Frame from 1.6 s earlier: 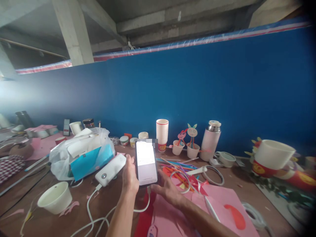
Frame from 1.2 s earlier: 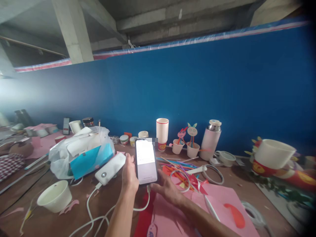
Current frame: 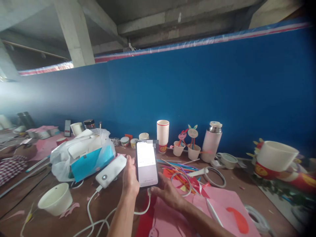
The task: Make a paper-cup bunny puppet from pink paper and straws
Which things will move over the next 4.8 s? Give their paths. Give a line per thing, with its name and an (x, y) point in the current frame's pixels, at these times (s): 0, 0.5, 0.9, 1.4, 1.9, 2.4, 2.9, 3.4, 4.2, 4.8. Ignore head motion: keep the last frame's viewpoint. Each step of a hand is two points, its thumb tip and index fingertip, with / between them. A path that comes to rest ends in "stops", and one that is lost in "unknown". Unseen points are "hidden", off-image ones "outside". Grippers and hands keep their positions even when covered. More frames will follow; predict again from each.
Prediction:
black smartphone: (147, 164) (147, 164) (148, 163) (147, 163) (148, 163) (148, 163) (150, 163) (153, 164) (159, 166) (159, 166)
left hand: (132, 155)/(141, 153) (133, 156)/(139, 154) (135, 158)/(137, 154) (133, 156)/(138, 153) (133, 155)/(142, 152) (134, 155)/(143, 152) (136, 155)/(145, 152) (138, 156)/(143, 155) (146, 159)/(150, 158) (146, 159)/(151, 158)
right hand: (152, 191)/(151, 179) (151, 190)/(150, 177) (152, 188)/(151, 177) (154, 187)/(152, 177) (161, 172)/(159, 181) (163, 169)/(159, 173) (165, 166)/(160, 167) (167, 164)/(163, 167) (163, 166)/(166, 155) (168, 161)/(169, 154)

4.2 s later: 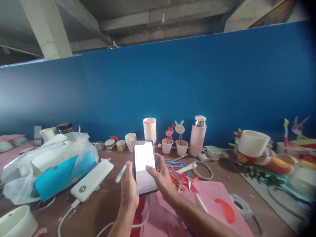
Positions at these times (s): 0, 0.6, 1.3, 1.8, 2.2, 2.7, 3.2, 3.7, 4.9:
left hand: (130, 162)/(135, 160) (130, 162)/(136, 159) (127, 161)/(134, 159) (123, 161)/(130, 159) (125, 161)/(133, 158) (126, 161)/(135, 157) (127, 163)/(137, 158) (126, 163)/(135, 159) (123, 165)/(130, 161)
right hand: (149, 167)/(153, 154) (154, 161)/(156, 153) (160, 157)/(157, 154) (156, 161)/(155, 156) (152, 164)/(153, 157) (147, 169)/(151, 156) (148, 171)/(151, 157) (149, 168)/(152, 156) (156, 163)/(154, 159)

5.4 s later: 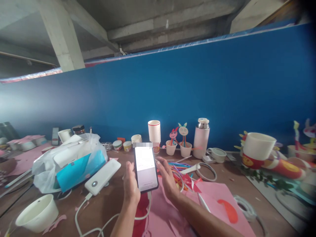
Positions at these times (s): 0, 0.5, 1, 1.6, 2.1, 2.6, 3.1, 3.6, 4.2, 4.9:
right hand: (160, 162)/(157, 159) (160, 163)/(156, 162) (161, 164)/(158, 162) (162, 163)/(157, 164) (162, 165)/(157, 165) (156, 165)/(154, 162) (154, 169)/(156, 159) (159, 163)/(159, 158) (161, 162)/(159, 159) (159, 164)/(156, 162)

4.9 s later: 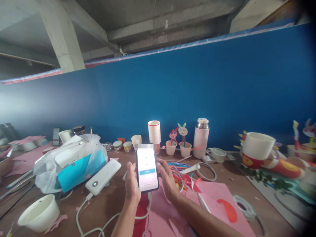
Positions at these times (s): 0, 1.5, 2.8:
black smartphone: (147, 169) (139, 168) (128, 167)
left hand: (131, 163)/(137, 160) (122, 163)/(133, 161) (109, 165)/(122, 159)
right hand: (159, 164)/(156, 161) (155, 168)/(147, 174) (151, 173)/(144, 175)

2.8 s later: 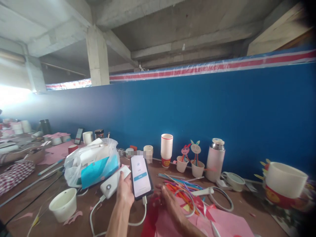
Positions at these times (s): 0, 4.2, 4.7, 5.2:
black smartphone: (141, 175) (83, 170) (83, 170) hidden

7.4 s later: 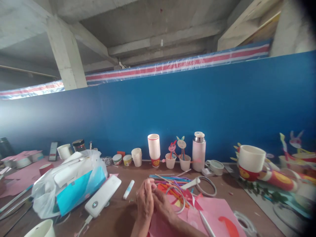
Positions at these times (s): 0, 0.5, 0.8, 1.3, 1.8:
left hand: (148, 181)/(154, 183) (151, 165)/(155, 169) (152, 172)/(154, 177) (151, 175)/(152, 177) (149, 173)/(151, 174)
right hand: (150, 194)/(146, 191) (156, 186)/(153, 188) (156, 184)/(154, 187) (155, 185)/(154, 189) (156, 185)/(156, 189)

